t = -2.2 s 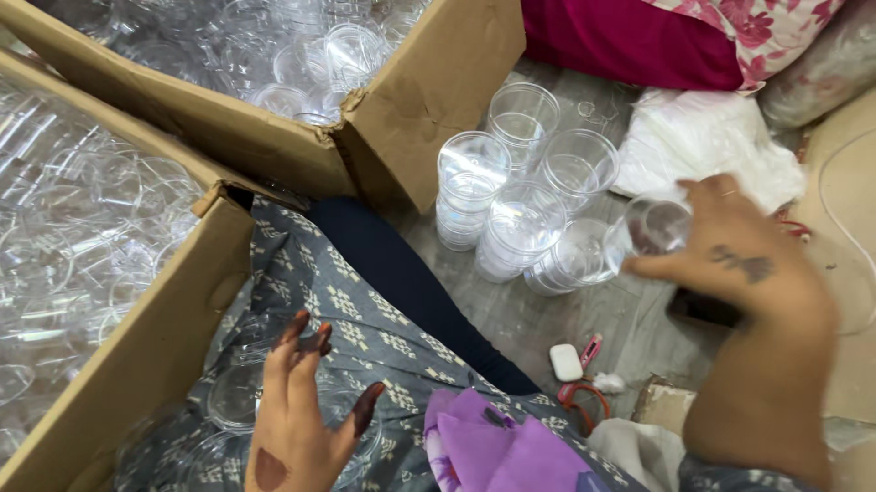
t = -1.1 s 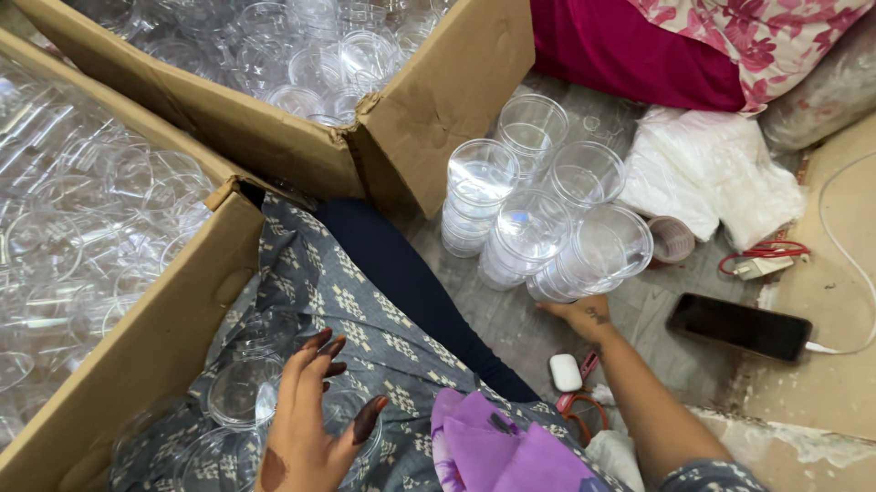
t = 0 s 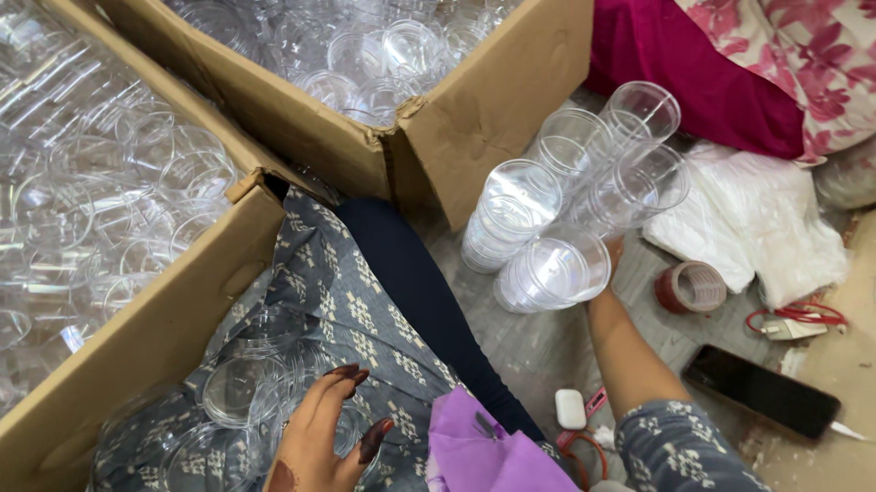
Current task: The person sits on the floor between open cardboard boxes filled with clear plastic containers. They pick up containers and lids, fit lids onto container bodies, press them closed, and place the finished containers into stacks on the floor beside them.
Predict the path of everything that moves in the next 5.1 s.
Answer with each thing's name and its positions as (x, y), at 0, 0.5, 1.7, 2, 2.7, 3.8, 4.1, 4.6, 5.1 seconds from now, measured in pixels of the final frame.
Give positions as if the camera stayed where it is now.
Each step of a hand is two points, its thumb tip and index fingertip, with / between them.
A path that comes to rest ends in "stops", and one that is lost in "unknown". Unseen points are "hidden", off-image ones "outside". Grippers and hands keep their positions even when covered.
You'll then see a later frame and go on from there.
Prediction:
clear lidded plastic container: (647, 182) (644, 138) stops
stack of clear plastic containers: (615, 205) (608, 171) stops
stack of clear plastic containers: (550, 273) (550, 273) (640, 234) (674, 197) (675, 147) stops
stack of clear plastic containers: (509, 216) (509, 216) (509, 216) (509, 216) (509, 216) (594, 240) (670, 226) (452, 445) (452, 445)
stack of clear plastic containers: (624, 134) (621, 98) (624, 92) stops
left hand: (388, 426)/(358, 379) (382, 423)/(357, 382) (357, 439)/(340, 388) (360, 436)/(342, 386) (373, 432)/(353, 384) (363, 477)/(373, 386) (364, 474)/(366, 381) (372, 402)/(305, 370) (316, 334)/(272, 309)
right hand: (558, 222)/(593, 195) (547, 207)/(599, 167) (570, 248)/(659, 255) (593, 210)/(688, 231) (602, 198)/(673, 169) (534, 257)/(611, 255) (589, 232)/(673, 255) (550, 237)/(587, 227) (364, 405)/(329, 318)

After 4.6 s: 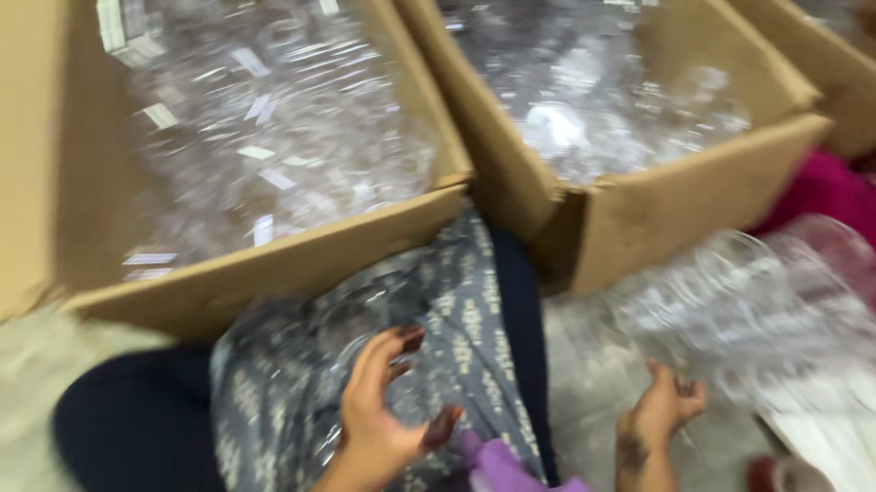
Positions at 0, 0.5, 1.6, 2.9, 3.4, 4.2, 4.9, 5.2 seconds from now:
clear plastic container body: hidden (413, 352) (368, 426) (440, 439) (480, 460) (469, 446) (467, 449) (526, 378)
clear round plastic lid: hidden (448, 374) (432, 399) (475, 437) (511, 456) (508, 449) (494, 449) (552, 383)
left hand: (453, 404)/(416, 345) (438, 321)/(412, 284) (382, 479)/(353, 339) outside/(425, 372) outside/(478, 416) outside/(473, 394) outside/(472, 379) (479, 484)/(479, 386)
right hand: (655, 355)/(696, 366) (433, 404)/(453, 314) (445, 464)/(434, 329) outside/(460, 364) outside/(478, 378) outside/(500, 402) outside/(483, 401) (543, 422)/(574, 345)

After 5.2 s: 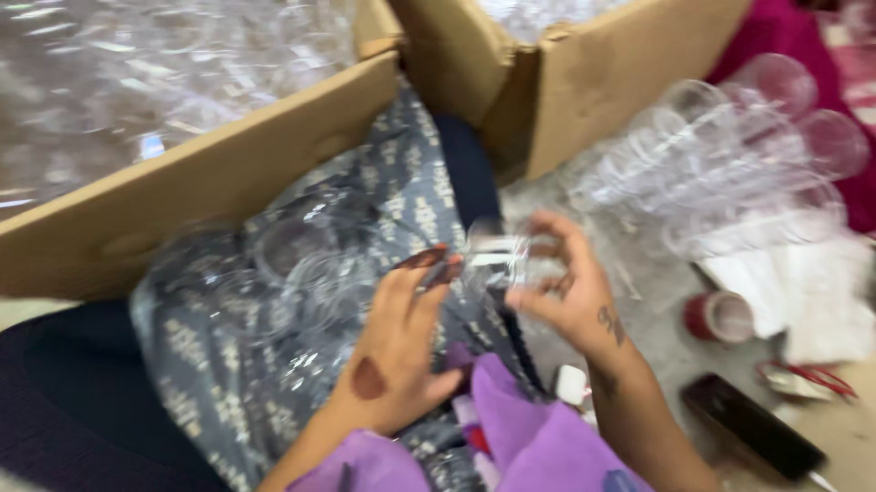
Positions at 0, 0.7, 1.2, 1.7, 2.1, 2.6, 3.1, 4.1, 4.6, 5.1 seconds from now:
clear plastic container body: (493, 262) (618, 229) (605, 232) stops
clear round plastic lid: (519, 262) (626, 224) (619, 227) stops
clear round plastic lid: hidden hidden (338, 284) (344, 282) (412, 237) (446, 245) (442, 246) (444, 248) (462, 249) (423, 304)
clear plastic container body: hidden hidden hidden hidden hidden hidden hidden hidden (266, 286) (381, 313)
left hand: (458, 369)/(445, 276) (454, 336)/(439, 278) (142, 136)/(52, 81) (179, 177)/(123, 107) (202, 176)/(166, 132) (207, 159)/(183, 141) (208, 162)/(152, 138) (199, 177)/(143, 136) (241, 348)/(158, 229) (411, 372)/(338, 252)
right hand: (514, 301)/(538, 221) (591, 230)/(628, 214) (388, 297)/(384, 253) (354, 324)/(369, 297) (395, 275)/(419, 206) (423, 268)/(443, 207) (425, 272)/(449, 211) (426, 273)/(450, 215) (479, 295)/(475, 192) (438, 371)/(412, 258)

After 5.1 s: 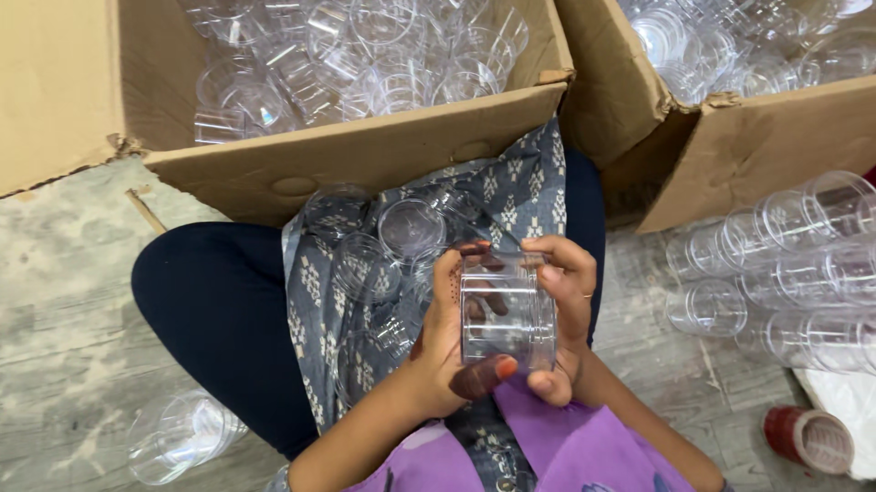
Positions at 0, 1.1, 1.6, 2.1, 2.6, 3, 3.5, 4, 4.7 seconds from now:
clear round plastic lid: (542, 312) (573, 312) (570, 319) (545, 356) (541, 374) (631, 306) (733, 305) (740, 304) (740, 304)
clear plastic container body: (498, 309) (511, 303) (525, 318) (505, 355) (511, 374) (601, 302) (718, 307) stops
clear round plastic lid: hidden hidden hidden hidden hidden hidden hidden (459, 296) (491, 281)
left hand: (517, 369)/(469, 244) (533, 367)/(495, 249) (542, 398)/(500, 260) (506, 421)/(505, 286) (534, 433)/(505, 315) (550, 404)/(543, 275) (527, 354)/(503, 267) (325, 73)/(285, 30) (262, 126)/(224, 101)
right hand: (541, 377)/(549, 266) (535, 389)/(583, 275) (549, 398)/(558, 279) (543, 416)/(514, 353) (553, 418)/(513, 371) (615, 360)/(638, 262) (699, 309)/(755, 291) (508, 321)/(514, 269) (476, 317)/(514, 222)

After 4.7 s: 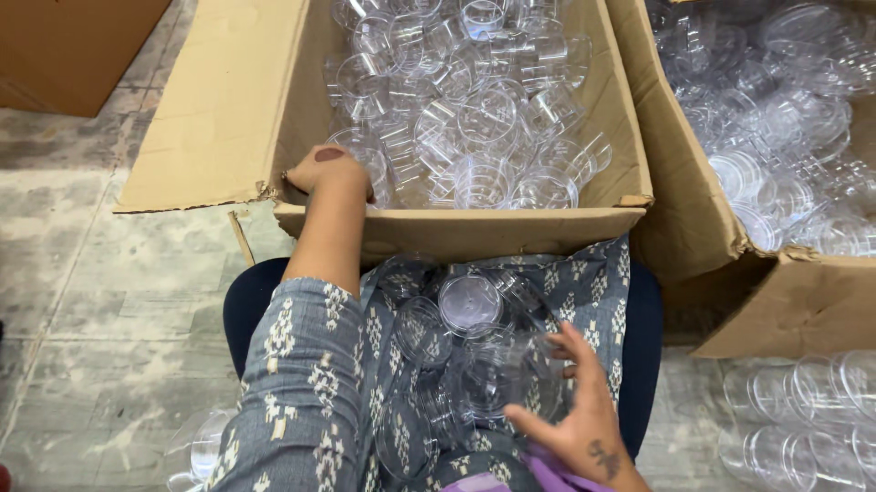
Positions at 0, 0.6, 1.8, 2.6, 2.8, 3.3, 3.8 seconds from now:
clear plastic container body: (359, 164) (521, 365) (522, 438) (533, 430) (523, 426) (512, 425) (472, 411)
clear round plastic lid: (537, 380) (600, 397) (563, 442) (572, 438) (566, 437) (580, 451) (595, 445)
left hand: (356, 188)/(331, 162) (466, 360)/(484, 328) outside/(523, 379) (557, 477)/(533, 358) (547, 468)/(532, 369) (512, 480)/(498, 390) (421, 445)/(454, 330)
right hand: (515, 413)/(569, 327) (630, 426)/(607, 323) outside/(556, 385) outside/(573, 381) outside/(569, 385) outside/(596, 394) outside/(618, 382)

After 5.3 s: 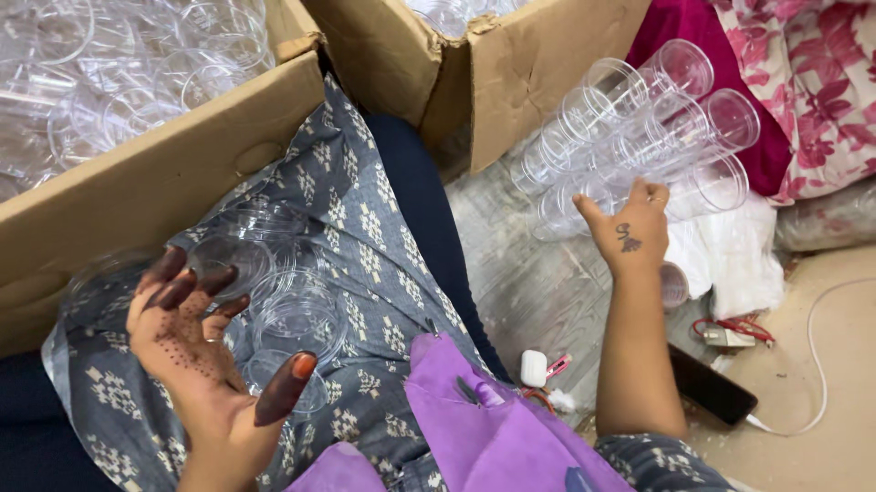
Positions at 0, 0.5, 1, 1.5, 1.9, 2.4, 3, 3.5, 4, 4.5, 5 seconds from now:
clear plastic container body: hidden hidden outside outside outside (214, 333) (328, 346) (355, 336) (636, 182) (630, 178) (622, 179)
clear round plastic lid: hidden hidden (307, 298) (353, 215) (377, 213) (369, 274) (371, 325) (402, 318) (648, 174) (642, 171) (633, 174)
left hand: (309, 357)/(178, 290) (176, 272)/outside (42, 130)/outside outside (10, 228)/outside (203, 391)/(174, 262) (366, 390)/(289, 300) (383, 418)/(292, 274) (303, 354)/(185, 272) (339, 335)/(245, 263) (336, 328)/(251, 263)
right hand: (576, 199)/(646, 178) (496, 215)/(519, 184) (345, 352)/(268, 312) (359, 267)/(345, 157) (388, 271)/(383, 142) (384, 348)/(373, 192) (390, 394)/(342, 270) (424, 384)/(377, 239) (613, 185)/(679, 152) (609, 180)/(662, 165) (539, 220)/(603, 211)

